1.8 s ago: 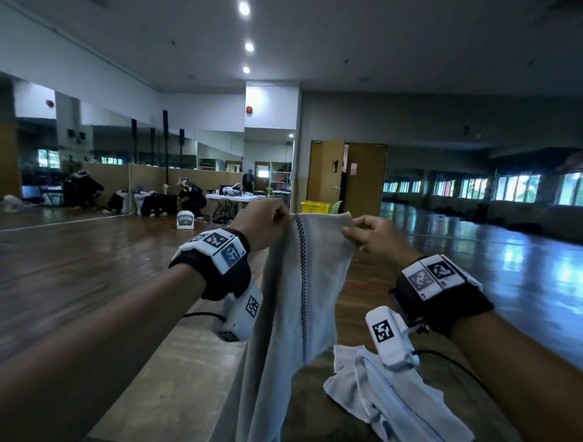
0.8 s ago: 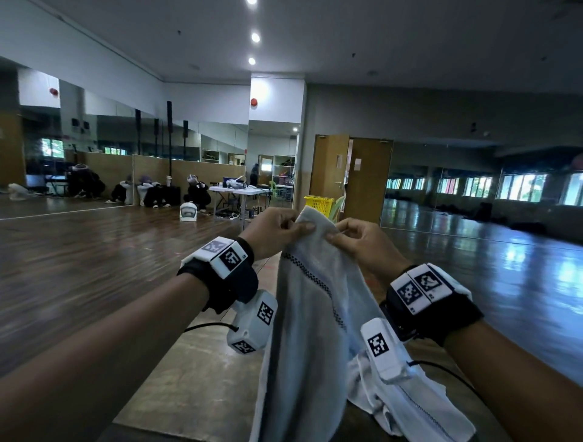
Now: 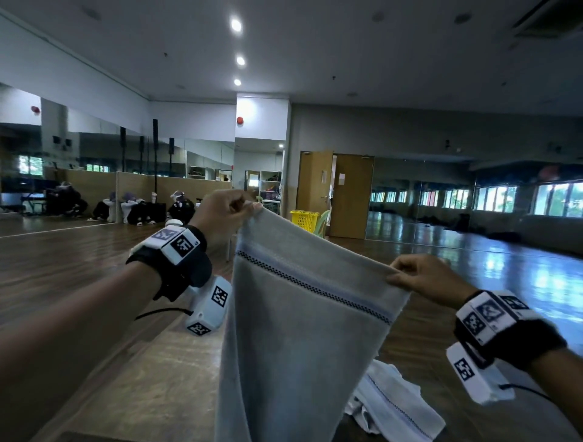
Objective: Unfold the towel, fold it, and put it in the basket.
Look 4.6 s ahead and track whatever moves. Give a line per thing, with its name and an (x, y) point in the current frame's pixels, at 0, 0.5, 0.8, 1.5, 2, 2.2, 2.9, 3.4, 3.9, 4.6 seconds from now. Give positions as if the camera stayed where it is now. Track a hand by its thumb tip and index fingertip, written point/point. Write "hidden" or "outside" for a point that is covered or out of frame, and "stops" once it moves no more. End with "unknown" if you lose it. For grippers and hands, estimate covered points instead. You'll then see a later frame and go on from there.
white towel with checkered stripe: (301, 337) (308, 303) (304, 279) (294, 227) (285, 300) (286, 328) (287, 435) outside outside outside
left hand: (258, 206)/(256, 209) (222, 147)/(214, 152) (221, 151)/(217, 155) (224, 146)/(224, 147) (217, 225)/(214, 228) (219, 252)/(216, 257) (227, 420)/(225, 421) (222, 412)/(213, 415) (227, 417)/(225, 413) (221, 414)/(222, 412)
right hand: (382, 278)/(385, 280) (423, 182)/(423, 180) (401, 166)/(400, 163) (378, 162)/(378, 160) (358, 229)/(354, 226) (350, 257)/(347, 256) (342, 435)/(340, 434) (341, 423)/(339, 422) (340, 426)/(339, 424) (337, 429)/(337, 425)

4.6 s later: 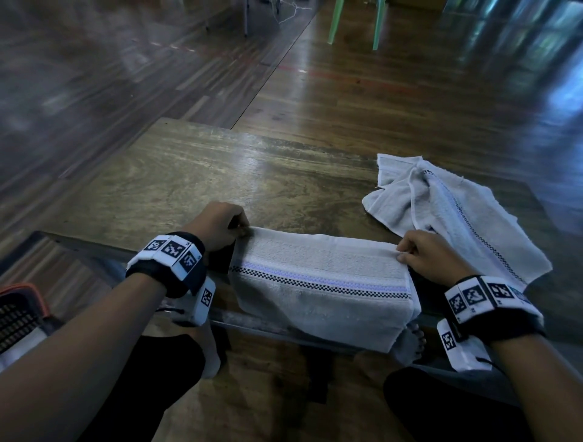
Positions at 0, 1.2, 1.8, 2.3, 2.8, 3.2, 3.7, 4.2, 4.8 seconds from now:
white towel with checkered stripe: (326, 284) (323, 285) (320, 286) (321, 285) (327, 301) (351, 322) (340, 346) (369, 365) (423, 422)
left hand: (242, 228)/(244, 226) (243, 233)/(245, 229) (244, 233)/(243, 229) (243, 232)/(242, 227) (220, 248)/(215, 244) (198, 206)/(200, 190) (121, 69)/(137, 88) (124, 64)/(159, 62) (20, 189)/(152, 166)
right hand: (397, 258)/(398, 256) (392, 259)/(389, 249) (395, 264)/(393, 259) (399, 266)/(401, 263) (439, 273)/(429, 268) (552, 271)/(546, 270) unknown

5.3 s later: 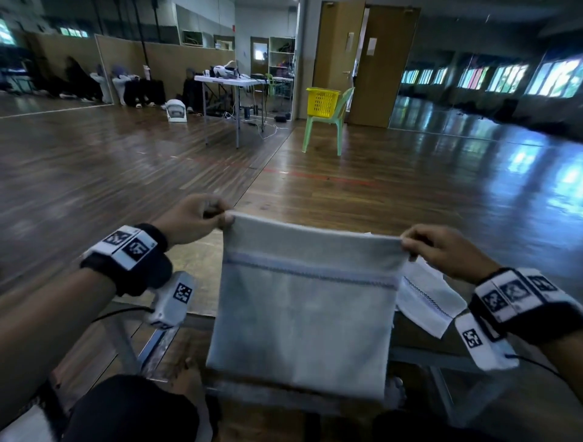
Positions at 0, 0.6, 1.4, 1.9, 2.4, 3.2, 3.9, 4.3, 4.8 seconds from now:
white towel with checkered stripe: (307, 308) (303, 289) (301, 315) (302, 317) (302, 317) (303, 290) (303, 291) (298, 289) (293, 306)
left hand: (233, 215)/(231, 220) (228, 282)/(225, 281) (242, 279)/(242, 278) (246, 285)/(245, 282) (244, 289)/(243, 284) (238, 305)/(243, 298) (238, 305)/(243, 304) (245, 300)/(239, 297) (242, 304)/(230, 307)
right hand: (403, 243)/(401, 249) (392, 296)/(385, 291) (360, 290)/(359, 291) (356, 296)/(353, 289) (357, 297)/(353, 293) (366, 328)/(364, 318) (368, 318)/(361, 315) (343, 305)/(335, 297) (319, 294)/(310, 304)

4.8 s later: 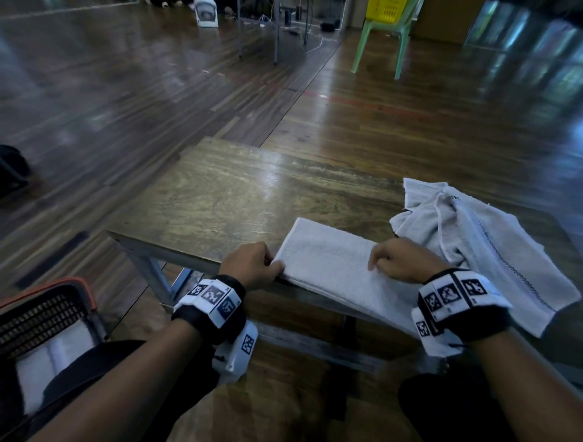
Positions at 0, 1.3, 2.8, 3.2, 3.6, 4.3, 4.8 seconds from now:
white towel with checkered stripe: (346, 272) (339, 259) (371, 285) (367, 283) (383, 293) stops
left hand: (283, 260)/(267, 262) (306, 232)/(305, 218) (368, 256)/(378, 249) (365, 260)/(370, 245) (350, 273)/(345, 271) (357, 246)/(356, 244) (355, 243)/(354, 242)
right hand: (382, 260)/(369, 272) (367, 198)/(365, 191) (396, 292)/(385, 283) (403, 296)/(393, 298) (404, 267)/(385, 261) (415, 260)/(416, 259) (412, 258)/(418, 252)

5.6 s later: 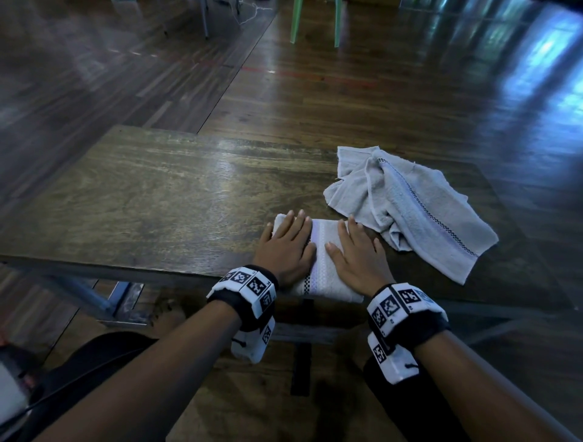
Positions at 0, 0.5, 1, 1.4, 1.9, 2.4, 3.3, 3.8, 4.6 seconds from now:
white towel with checkered stripe: (322, 259) (315, 257) (321, 273) (310, 332) (372, 365) hidden outside outside outside
left hand: (312, 242)/(308, 217) (284, 230)/(275, 223) (289, 258)/(271, 270) (276, 317)/(276, 320) (267, 278)/(270, 276) unknown
right hand: (329, 243)/(341, 220) (346, 240)/(357, 242) (352, 259)/(366, 273) (351, 342)/(347, 334) (442, 284)/(413, 269) outside outside outside outside

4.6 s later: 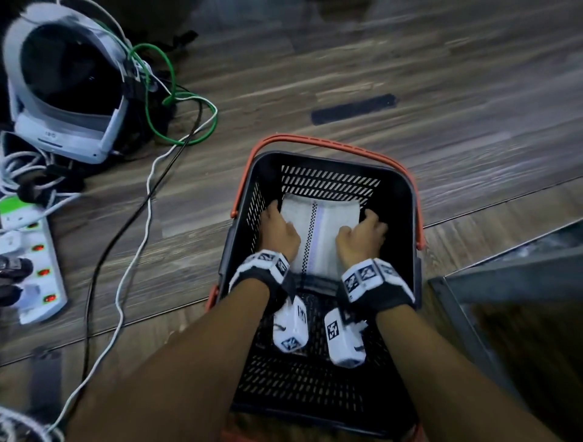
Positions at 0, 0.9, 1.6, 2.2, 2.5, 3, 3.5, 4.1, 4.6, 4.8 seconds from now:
left hand: (287, 223)/(275, 203) (306, 253)/(290, 250) unknown
right hand: (350, 231)/(364, 215) (329, 262)/(340, 253) unknown

